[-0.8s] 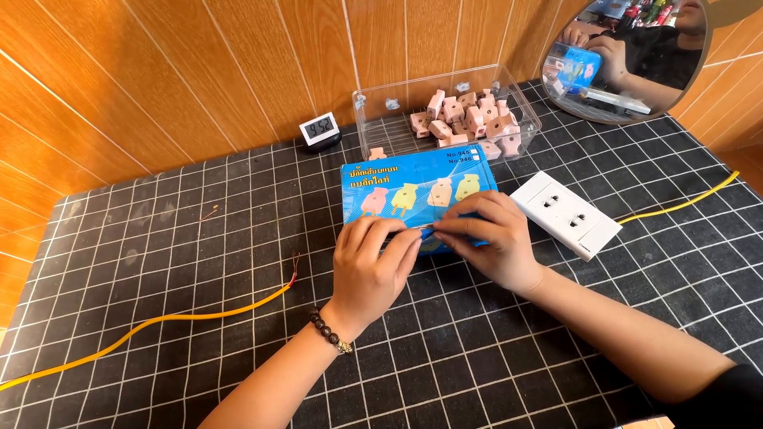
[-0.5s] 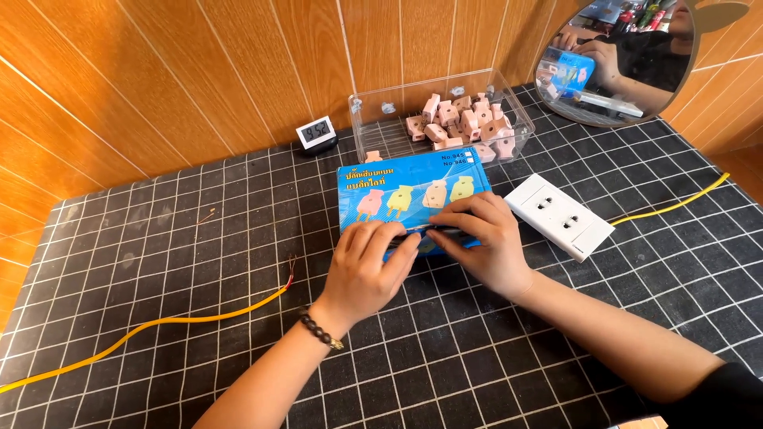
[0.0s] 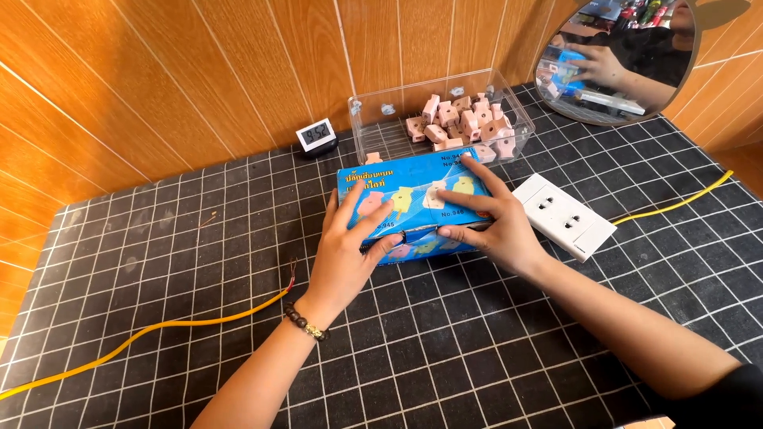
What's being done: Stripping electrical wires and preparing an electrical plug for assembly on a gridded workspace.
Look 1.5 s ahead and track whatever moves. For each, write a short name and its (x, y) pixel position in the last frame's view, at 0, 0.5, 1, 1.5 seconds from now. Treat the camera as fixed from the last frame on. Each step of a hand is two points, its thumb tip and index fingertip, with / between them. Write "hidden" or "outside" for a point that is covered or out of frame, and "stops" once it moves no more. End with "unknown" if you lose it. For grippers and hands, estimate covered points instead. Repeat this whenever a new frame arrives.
blue cardboard plug box: (415, 204) (409, 218) (414, 226) (417, 229)
left hand: (396, 234)/(391, 202) (397, 254)/(404, 222) (410, 264)/(408, 235) (412, 267)/(412, 236)
right hand: (439, 231)/(440, 190) (435, 244)/(434, 222) (442, 262)/(439, 240) (442, 261)/(443, 246)

